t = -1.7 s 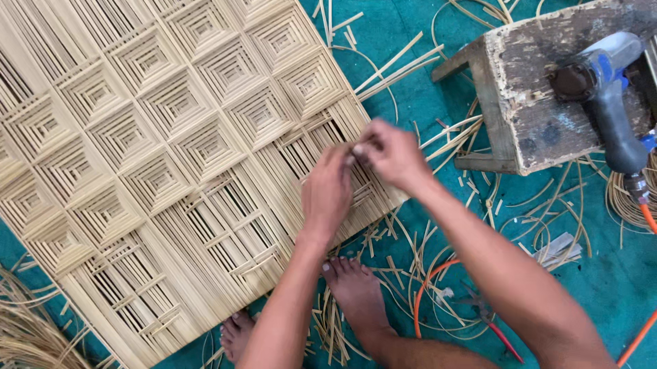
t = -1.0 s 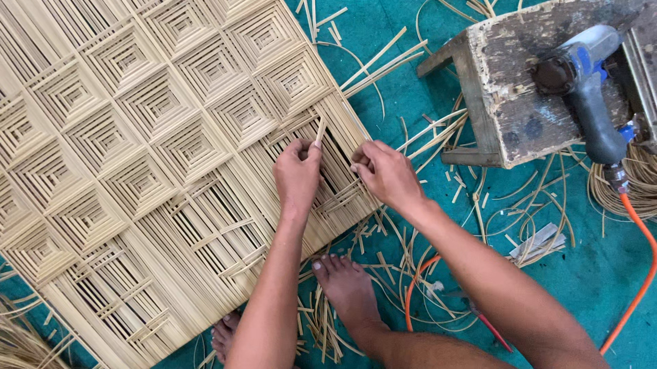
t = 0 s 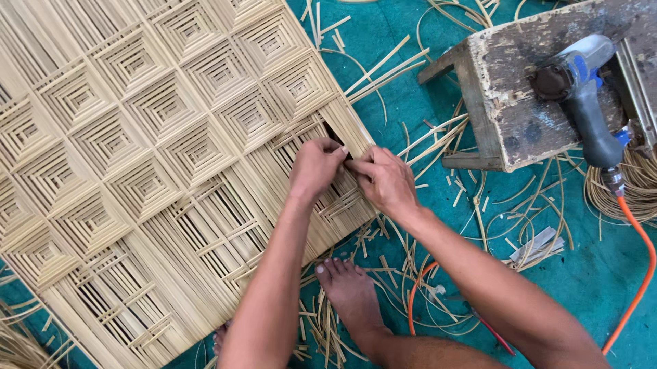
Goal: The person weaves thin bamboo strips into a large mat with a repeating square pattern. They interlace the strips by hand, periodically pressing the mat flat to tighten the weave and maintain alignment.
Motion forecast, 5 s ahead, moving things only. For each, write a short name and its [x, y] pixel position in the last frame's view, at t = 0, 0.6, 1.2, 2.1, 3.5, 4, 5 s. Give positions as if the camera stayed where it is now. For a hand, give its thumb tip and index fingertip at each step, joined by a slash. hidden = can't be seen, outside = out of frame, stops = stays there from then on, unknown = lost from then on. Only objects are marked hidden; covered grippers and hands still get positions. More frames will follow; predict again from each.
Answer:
thin bamboo weaving strips: [344, 153] [346, 153] [357, 152] [371, 131] [239, 223] [239, 223] hidden
left hand: [344, 150]/[344, 153] [347, 152]/[350, 147] [347, 151]/[350, 146] [333, 144]/[329, 128] [246, 290]/[233, 266] [177, 320]/[142, 304] [163, 276]/[139, 258]
right hand: [356, 173]/[351, 170] [373, 153]/[374, 137] [364, 154]/[368, 145] [376, 128]/[372, 124] [348, 187]/[335, 184] [352, 196]/[337, 186] [245, 223]/[232, 205]

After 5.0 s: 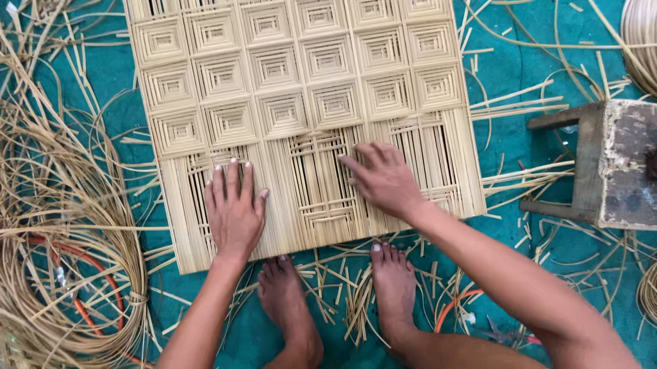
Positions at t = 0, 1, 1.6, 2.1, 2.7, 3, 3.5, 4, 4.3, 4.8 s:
coiled bundle of bamboo strips: [77, 256] [77, 256] [77, 256] [64, 230] outside [20, 265] [41, 279] [38, 283] [10, 305] [10, 305]
thin bamboo weaving strips: hidden hidden hidden hidden hidden hidden [133, 205] [230, 93] [224, 235] [101, 210]
left hand: [267, 190]/[253, 168] [212, 206]/[195, 181] [201, 259]/[186, 237] [118, 283]/[116, 281] outside [120, 287]/[127, 286] [146, 279]/[148, 276] [112, 319]/[79, 328] [241, 257]/[251, 264] [99, 213]/[110, 202]
right hand: [350, 176]/[345, 157] [419, 180]/[416, 159] [411, 222]/[393, 203] [319, 224]/[307, 212] [197, 237]/[184, 229] [138, 273]/[134, 264] [150, 267]/[160, 262] [274, 111]/[276, 101] [223, 169]/[226, 175] [197, 258]/[194, 274]

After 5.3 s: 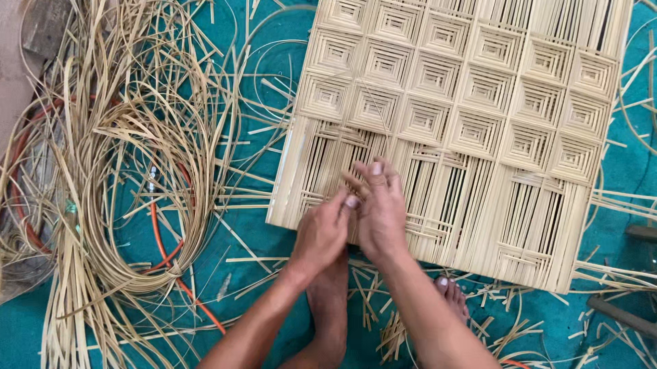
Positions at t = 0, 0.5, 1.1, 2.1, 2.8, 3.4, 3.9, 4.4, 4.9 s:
thin bamboo weaving strips: [354, 187] [390, 180] [269, 164] [323, 204] [349, 188] [304, 212] [262, 173] [268, 168] [269, 167]
left hand: [353, 201]/[353, 199] [263, 195]/[277, 194] [286, 181]/[287, 171] [303, 206]/[309, 201] [330, 173]/[344, 178] [292, 217]/[301, 215] [258, 181]/[264, 179] [264, 173]/[272, 168] [265, 173]/[273, 168]
right hand: [377, 166]/[374, 158] outside [288, 205]/[290, 194] [344, 204]/[338, 198] [375, 178]/[381, 156] [314, 212]/[314, 211] [298, 176]/[302, 168] [302, 176]/[301, 162] [304, 169]/[306, 160]

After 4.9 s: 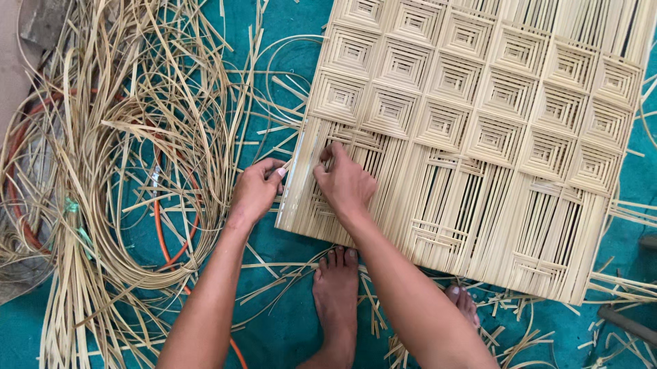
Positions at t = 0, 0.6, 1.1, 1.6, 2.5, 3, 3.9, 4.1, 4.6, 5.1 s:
thin bamboo weaving strips: [285, 166] [291, 168] [296, 165] [293, 166] [306, 162] [308, 168] [336, 171] [341, 171] [371, 185] [381, 173]
left hand: [282, 173]/[290, 168] [292, 172]/[293, 168] [294, 172]/[293, 171] [290, 172]/[293, 168] [290, 164]/[289, 159] [301, 166]/[296, 151] [328, 167]/[323, 172] [333, 170]/[334, 168] [372, 178]/[373, 172] [377, 179]/[371, 178]
right hand: [323, 170]/[326, 161] [327, 168]/[321, 155] [329, 151]/[326, 147] [325, 161]/[322, 157] [319, 166]/[316, 168] [321, 170]/[315, 173] [354, 167]/[356, 159] [350, 169]/[357, 172] [379, 187]/[378, 183] [383, 199]/[382, 185]

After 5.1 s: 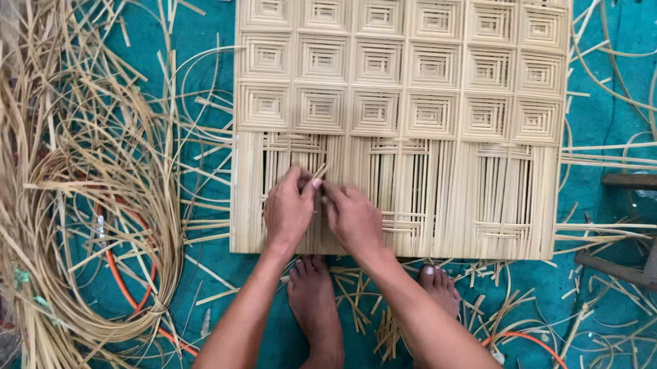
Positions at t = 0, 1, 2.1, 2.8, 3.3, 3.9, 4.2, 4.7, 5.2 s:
thin bamboo weaving strips: [318, 174] [330, 178] [403, 180] [388, 172] [406, 179] [478, 210] [485, 195] [440, 175] [437, 177]
left hand: [315, 182]/[310, 182] [327, 180]/[324, 183] [392, 182]/[398, 176] [378, 173]/[382, 172] [395, 182]/[399, 177] [464, 208]/[473, 207] [475, 202]/[478, 196] [427, 185]/[425, 190] [429, 186]/[421, 192]
right hand: [327, 200]/[324, 186] [370, 184]/[366, 178] [411, 178]/[410, 183] [403, 182]/[403, 179] [418, 183]/[421, 181] [492, 209]/[493, 207] [498, 196]/[495, 196] [445, 210]/[440, 203] [440, 204]/[437, 200]

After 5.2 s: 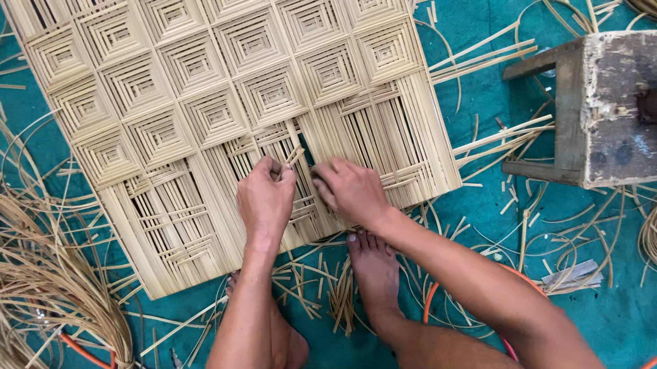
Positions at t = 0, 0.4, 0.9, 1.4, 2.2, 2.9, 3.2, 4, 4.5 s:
thin bamboo weaving strips: [294, 158] [296, 162] [313, 159] [321, 158] [394, 143] [389, 133] [418, 135] [413, 124] [416, 126]
left hand: [286, 171]/[286, 179] [290, 175]/[290, 184] [313, 161]/[314, 163] [310, 164]/[318, 166] [384, 151]/[382, 152] [386, 145]/[389, 144] [415, 138]/[418, 128] [412, 129]/[406, 138] [412, 131]/[410, 137]
right hand: [316, 180]/[317, 175] [320, 178]/[316, 169] [354, 156]/[346, 149] [355, 149]/[342, 146] [407, 138]/[408, 124] [394, 131]/[392, 117] [424, 127]/[423, 123] [424, 148]/[418, 140] [427, 152]/[417, 139]

